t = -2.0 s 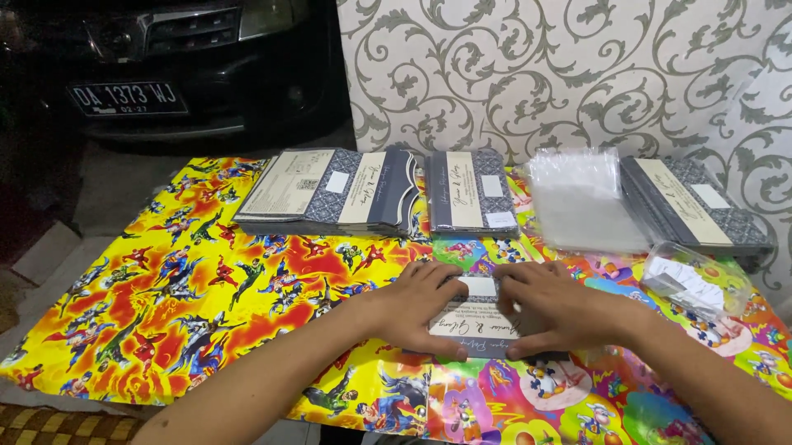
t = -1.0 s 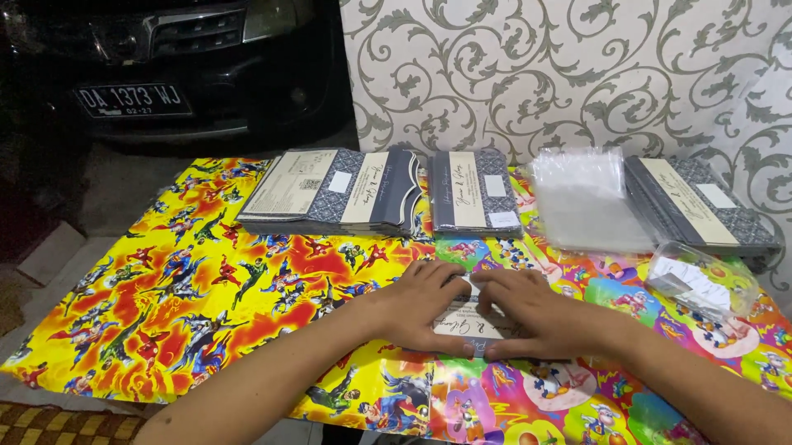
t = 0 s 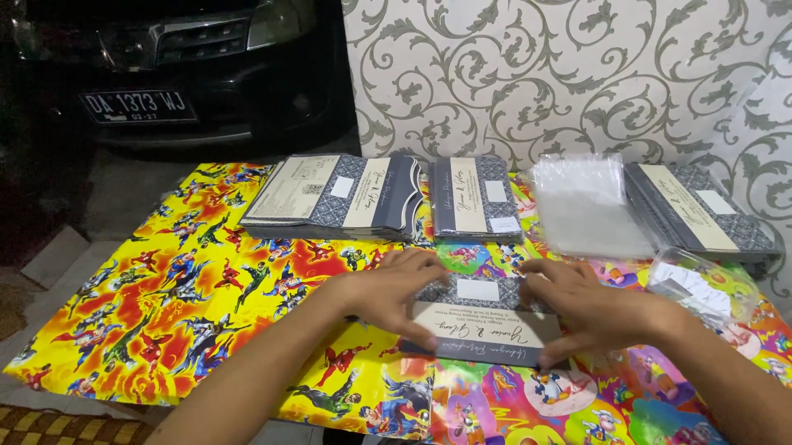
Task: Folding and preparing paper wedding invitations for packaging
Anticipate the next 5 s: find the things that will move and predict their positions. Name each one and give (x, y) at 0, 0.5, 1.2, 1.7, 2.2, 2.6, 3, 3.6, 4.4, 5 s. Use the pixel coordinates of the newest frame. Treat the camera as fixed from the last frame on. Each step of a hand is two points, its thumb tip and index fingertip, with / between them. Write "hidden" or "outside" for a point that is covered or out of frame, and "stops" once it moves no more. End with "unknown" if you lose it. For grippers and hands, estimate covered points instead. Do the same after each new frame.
clear plastic sleeve: (587, 209) (587, 209) (586, 207) (578, 208) (534, 258) (512, 243) (510, 229) (509, 228) (510, 230) (503, 228)
left hand: (433, 347)/(449, 289) (444, 355)/(459, 291) (405, 352)/(431, 289) (428, 335)/(433, 290) (463, 285)/(453, 226) (449, 252)/(443, 253) (440, 243)/(442, 241) (437, 238)/(440, 240) (432, 238)/(438, 245) (436, 239)/(430, 245)
right hand: (538, 364)/(529, 313) (502, 359)/(507, 326) (571, 259)/(575, 242) (582, 213)/(581, 208) (573, 287)/(580, 305) (578, 245)/(587, 240) (587, 211)/(581, 205) (587, 207)/(583, 204) (583, 211)/(579, 206) (573, 220)/(568, 214)

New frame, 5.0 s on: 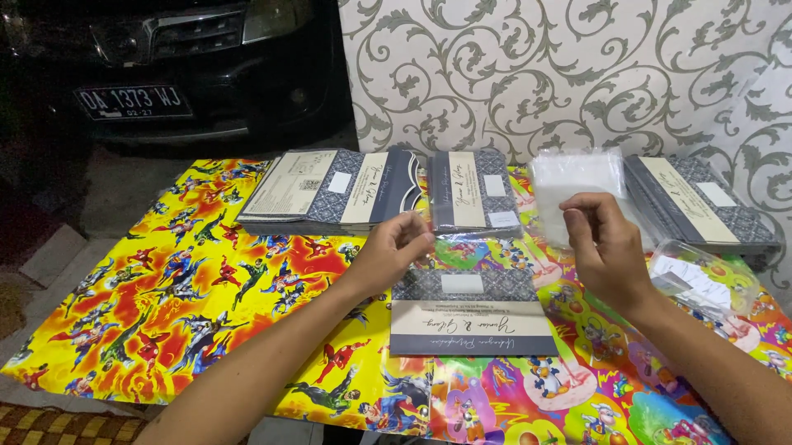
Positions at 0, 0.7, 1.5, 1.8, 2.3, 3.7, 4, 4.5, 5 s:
clear plastic sleeve: (501, 225) (499, 223) (500, 222) (501, 222) (501, 223) (511, 213) stops
left hand: (434, 236)/(428, 242) (422, 229)/(426, 233) (433, 229)/(419, 231) (443, 237)/(420, 233) (430, 231)/(422, 235) (440, 236)/(422, 242) (449, 243)/(426, 245) (444, 241)/(419, 247) (438, 239)/(428, 246)
right hand: (571, 216)/(566, 210) (576, 211)/(572, 204) (577, 216)/(573, 211) (576, 217)/(572, 211) (575, 219)/(570, 212) (592, 194)/(587, 194) stops

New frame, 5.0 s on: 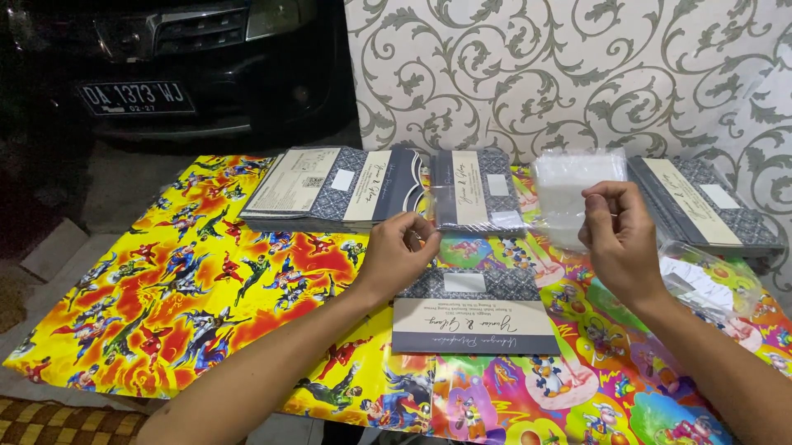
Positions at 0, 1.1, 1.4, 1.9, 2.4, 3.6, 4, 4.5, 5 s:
clear plastic sleeve: (511, 215) (518, 230) (518, 237) (520, 224) (522, 223) (517, 220) (472, 233) (403, 237) (426, 274)
left hand: (440, 237)/(431, 244) (439, 261)/(430, 262) (438, 275)/(428, 273) (445, 260)/(435, 261) (452, 259)/(444, 258) (437, 241)/(435, 237) (410, 217)/(411, 216) (357, 200)/(368, 207) (376, 214)/(378, 225)
right hand: (593, 200)/(587, 198) (597, 191)/(592, 188) (593, 194)/(590, 187) (603, 188)/(600, 181) (607, 187)/(605, 182) (603, 191)/(599, 185) (593, 200)/(572, 197) (502, 299)/(497, 269) (524, 301)/(508, 266)

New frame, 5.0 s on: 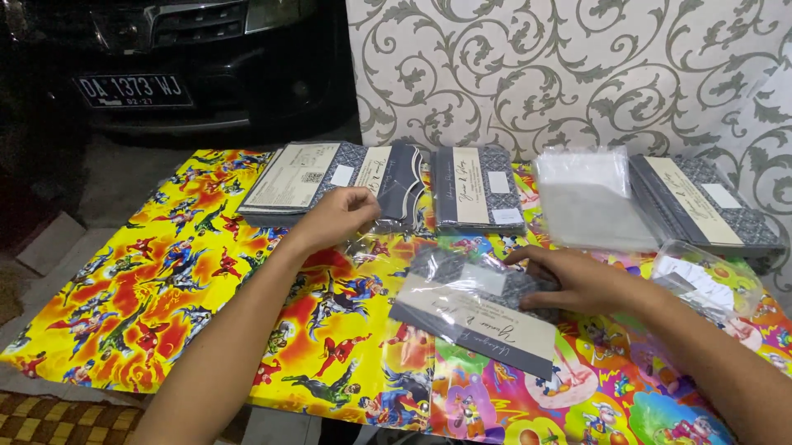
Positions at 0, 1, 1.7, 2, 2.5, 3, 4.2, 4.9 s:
navy and cream wedding invitation: (476, 310) (561, 165) (533, 173) (520, 185) (526, 182) (542, 175) (552, 178) (557, 182)
clear plastic sleeve: (427, 272) (461, 322) (459, 342) (465, 342) (470, 338) (485, 329) stops
left hand: (377, 211)/(378, 222) (440, 264)/(444, 278) (491, 284)/(478, 298) (487, 281)/(472, 288) (463, 272)/(467, 257) (446, 250)/(451, 213) (451, 244)/(477, 209) (470, 250)/(475, 200)
right hand: (525, 300)/(509, 265) (543, 242)/(556, 235) (523, 251)/(532, 261) (519, 254)/(533, 274) (525, 249)/(542, 248) (533, 239)/(560, 245) (558, 249)/(561, 237) (532, 245)/(574, 275)

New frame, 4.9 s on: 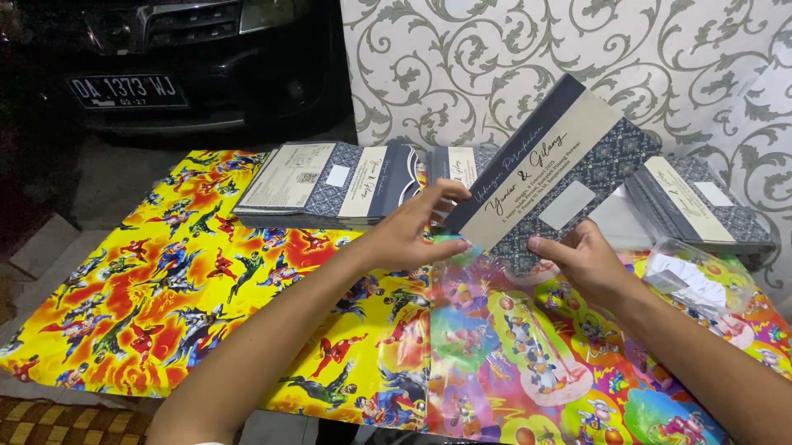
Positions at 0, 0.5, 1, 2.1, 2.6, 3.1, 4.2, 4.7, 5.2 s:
navy and cream wedding invitation: (549, 179) (550, 185) (550, 185) (565, 183) (555, 193) (561, 189) (554, 198) (547, 208) (527, 225)
clear plastic sleeve: (480, 324) (475, 324) (473, 324) (479, 325) (475, 325) (471, 324) (453, 318) (449, 318) (446, 315)
left hand: (464, 248)/(468, 198) (459, 225)/(457, 186) (467, 229)/(480, 210) (457, 252)/(464, 234) (454, 235)/(464, 222) (455, 227)/(461, 213) (459, 245)/(461, 205) (462, 241)/(463, 206) (470, 240)/(469, 205)
right hand: (526, 242)/(567, 273) (522, 246)/(564, 277) (525, 243)/(563, 275) (531, 252)/(556, 283) (524, 252)/(552, 287) (536, 248)/(564, 284) (538, 237)/(552, 248) (531, 240)/(533, 226) (528, 250)/(531, 242)

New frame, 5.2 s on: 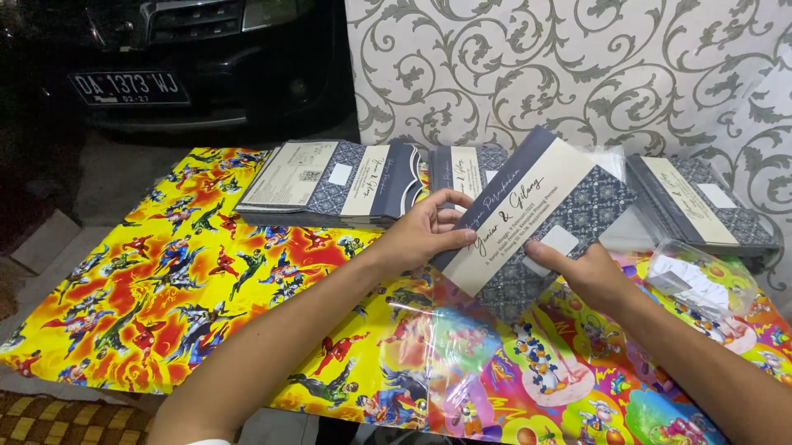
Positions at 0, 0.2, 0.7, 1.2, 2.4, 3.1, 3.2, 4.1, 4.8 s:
navy and cream wedding invitation: (530, 225) (527, 227) (511, 243) (479, 272) (445, 313) (421, 324) (419, 326) stops
clear plastic sleeve: (448, 314) (448, 314) (447, 312) (447, 312) (445, 313) (424, 324) stops
left hand: (473, 239)/(472, 204) (466, 232)/(465, 201) (460, 233)/(460, 202) (461, 234)/(459, 202) (461, 233)/(459, 201) (474, 263)/(490, 258) (485, 276)/(489, 265) (494, 304)/(475, 292) (489, 324)/(492, 312)
right hand: (531, 250)/(534, 242) (533, 246)/(537, 242) (543, 232)/(570, 187) (540, 233)/(546, 211) (522, 259)/(507, 247) (503, 325)/(502, 330) (504, 330)/(506, 337) (673, 276)/(687, 289) (691, 261)/(682, 272)

